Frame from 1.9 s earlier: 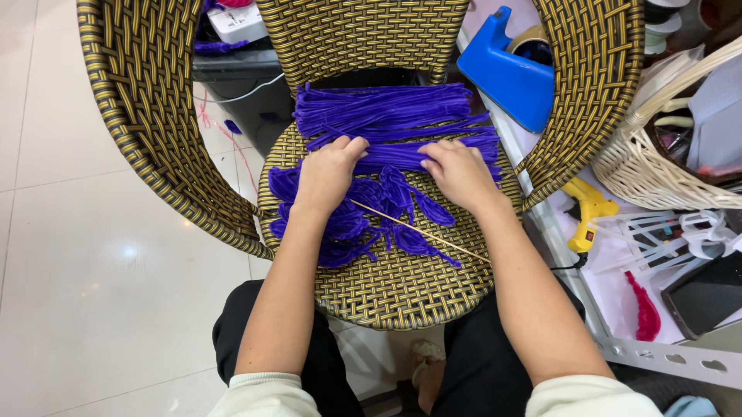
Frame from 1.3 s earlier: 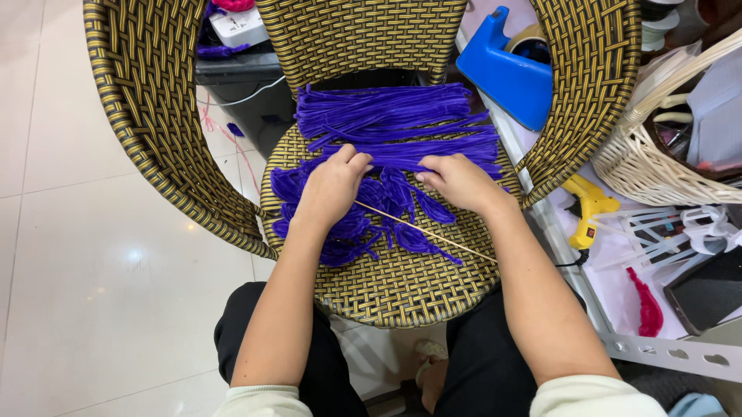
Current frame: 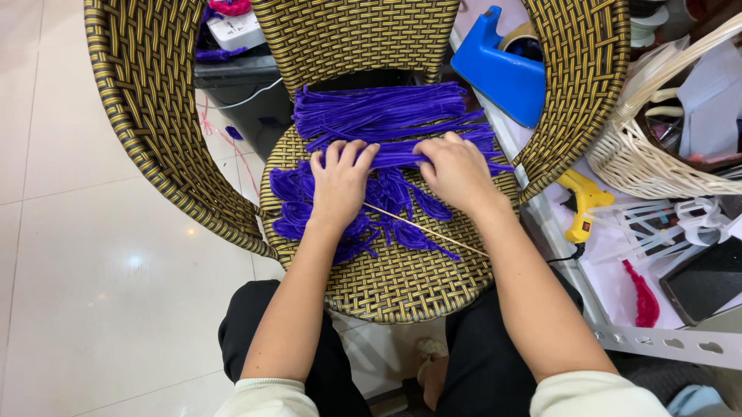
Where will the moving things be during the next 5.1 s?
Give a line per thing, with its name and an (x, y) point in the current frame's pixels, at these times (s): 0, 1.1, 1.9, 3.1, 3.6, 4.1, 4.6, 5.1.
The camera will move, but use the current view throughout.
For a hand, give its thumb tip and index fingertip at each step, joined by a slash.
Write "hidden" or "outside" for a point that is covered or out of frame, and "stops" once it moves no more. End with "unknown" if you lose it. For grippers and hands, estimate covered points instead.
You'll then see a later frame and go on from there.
purple pipe cleaner: hidden (473, 106) (488, 94) (469, 92) (423, 120) (415, 124) (425, 131) (383, 183)
purple pipe cleaner: hidden (477, 100) (487, 85) (474, 83) (424, 111) (422, 115) (446, 111) (452, 135)
purple pipe cleaner: hidden (478, 99) (487, 84) (482, 88) (432, 116) (433, 114) (451, 111) (451, 143)
left hand: (370, 169)/(375, 147) (393, 167)/(390, 183) (369, 174)/(410, 183) (414, 211)/(417, 194) (415, 230)/(416, 213) (413, 232)/(415, 215) (385, 214)/(379, 199) (360, 184)/(363, 183)
right hand: (424, 164)/(418, 156) (518, 105)/(522, 90) (395, 173)/(390, 176) (413, 171)/(406, 174) (401, 186)/(398, 189) (402, 191)/(396, 192) (410, 192)/(417, 201) (402, 183)/(396, 184)

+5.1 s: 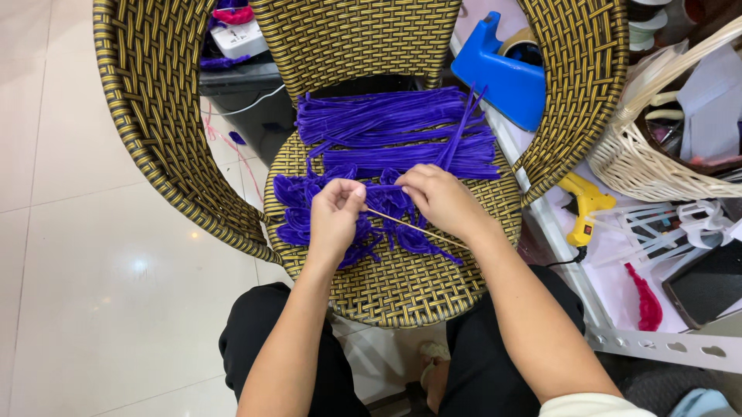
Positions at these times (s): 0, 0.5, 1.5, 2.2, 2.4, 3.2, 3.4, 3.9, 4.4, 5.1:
purple pipe cleaner: (386, 188) (343, 149) (397, 134) (398, 144) (399, 146) (422, 153) (439, 181) (441, 184) (412, 183) (397, 180)
purple pipe cleaner: (453, 145) (450, 163) stops
left hand: (363, 189)/(366, 188) (230, 167)/(232, 164) (287, 165)/(289, 166) (397, 196)/(398, 196) (398, 197)/(399, 197) (407, 207)/(409, 201) (419, 227)/(420, 218) (413, 237)/(416, 222) (378, 194)/(383, 189) (401, 202)/(402, 192)
right hand: (405, 188)/(399, 189) (444, 162)/(436, 160) (550, 119)/(486, 129) (400, 184)/(405, 183) (398, 190)/(402, 188) (413, 173)/(412, 164) (449, 150)/(449, 144) (468, 139)/(460, 128) (450, 189)/(448, 182) (395, 196)/(399, 190)

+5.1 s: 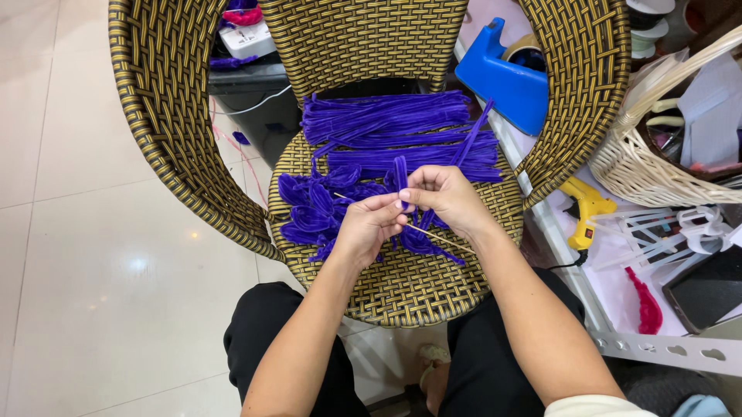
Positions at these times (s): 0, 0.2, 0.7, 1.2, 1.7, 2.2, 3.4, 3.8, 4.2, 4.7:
purple pipe cleaner: (401, 181) (401, 181) (409, 187) (412, 195) (393, 178) (380, 187) stops
purple pipe cleaner: (461, 156) (461, 156) (461, 156) (461, 156) (448, 170) (434, 172) (419, 111) (405, 143) (402, 151) (400, 156)
left hand: (404, 203)/(405, 193) (401, 202)/(402, 192) (407, 206)/(405, 196) (409, 217)/(409, 208) (388, 198)/(387, 190) (379, 200)/(374, 170) (353, 182)/(372, 179) (406, 199)/(416, 197) (404, 201)/(414, 202) (405, 208)/(417, 214)
right hand: (399, 196)/(403, 190) (398, 196)/(403, 191) (406, 179)/(405, 154) (412, 172)/(408, 169) (432, 160)/(433, 158) (437, 176)/(441, 182) (449, 172)/(448, 157) (414, 188)/(415, 177) (408, 189)/(410, 181) (404, 189)/(407, 181)

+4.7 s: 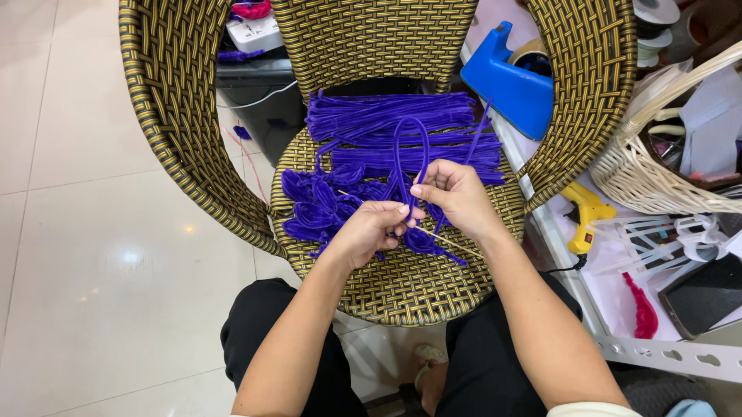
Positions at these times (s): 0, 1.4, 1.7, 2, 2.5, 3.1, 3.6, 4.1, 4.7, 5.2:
purple pipe cleaner: (412, 156) (427, 159) (435, 165) (451, 191) (450, 195) (407, 182) (406, 185) (408, 184) (415, 199) (407, 187)
left hand: (409, 208)/(420, 215) (412, 214)/(416, 225) (418, 223)/(421, 231) (426, 239)/(428, 246) (425, 241)/(428, 244) (405, 198)/(410, 194) (410, 205)/(418, 197) (410, 208)/(415, 200) (415, 216)/(421, 216) (400, 207)/(405, 202)
right hand: (409, 189)/(412, 181) (411, 207)/(405, 198) (427, 184)/(424, 175) (474, 154)/(472, 145) (477, 154)/(472, 147) (412, 199)/(408, 188) (403, 202)/(404, 193) (405, 198)/(407, 191) (410, 183)/(408, 177) (421, 170)/(411, 165)

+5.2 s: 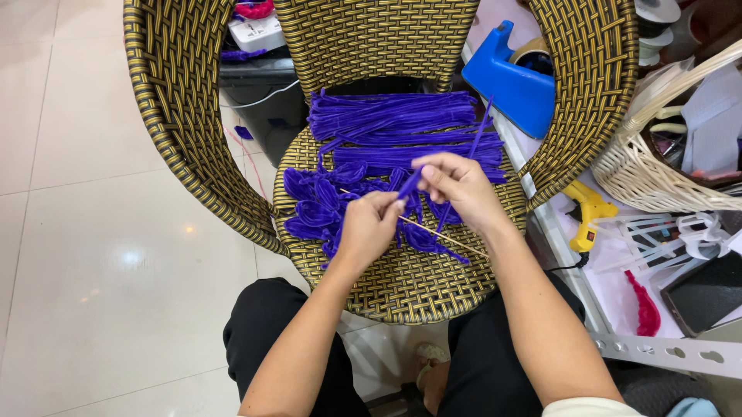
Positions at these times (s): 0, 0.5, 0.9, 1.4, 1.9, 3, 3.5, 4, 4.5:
purple pipe cleaner: (409, 185) (386, 194) (391, 190) stops
purple pipe cleaner: (473, 151) (461, 164) (392, 164) (431, 151) (416, 120) (419, 156) (430, 161) (434, 161) (447, 180)
left hand: (402, 205)/(407, 200) (383, 210)/(375, 200) (376, 183)/(387, 153) (363, 176)/(366, 175) (391, 190)/(398, 187) (409, 204)/(413, 204) (414, 207)/(419, 214) (416, 210)/(422, 211) (425, 231)/(429, 228)
right hand: (423, 168)/(413, 163) (446, 185)/(443, 183) (423, 191)/(405, 173) (479, 143)/(484, 145) (426, 174)/(426, 165) (415, 178)/(417, 174) (418, 174)/(412, 171) (417, 174)/(413, 170) (462, 148)/(457, 145)

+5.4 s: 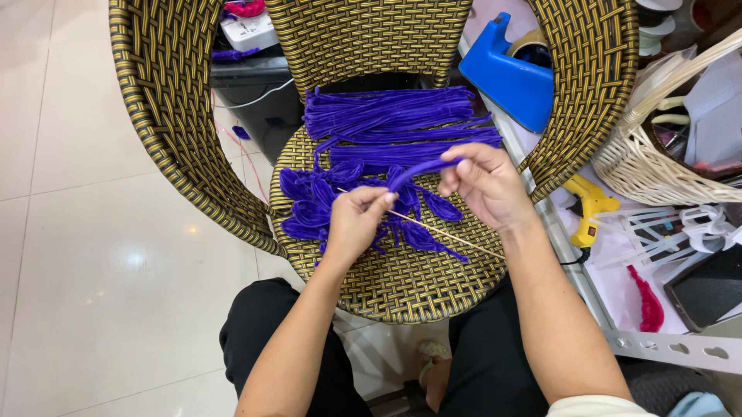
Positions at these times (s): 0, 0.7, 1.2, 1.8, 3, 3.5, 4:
purple pipe cleaner: (420, 168) (402, 185) (402, 185) (410, 193) (402, 203) hidden hidden
left hand: (393, 196)/(395, 191) (403, 202)/(408, 191) (406, 210)/(408, 192) (401, 209)/(407, 195) (401, 223)/(389, 211) (401, 201)/(402, 185) (391, 168)/(393, 164)
right hand: (457, 162)/(444, 154) (399, 200)/(404, 194) (400, 202)/(403, 197) (409, 181)/(405, 176) (434, 175)/(433, 171) (432, 168)/(428, 167) (426, 168)/(425, 167)

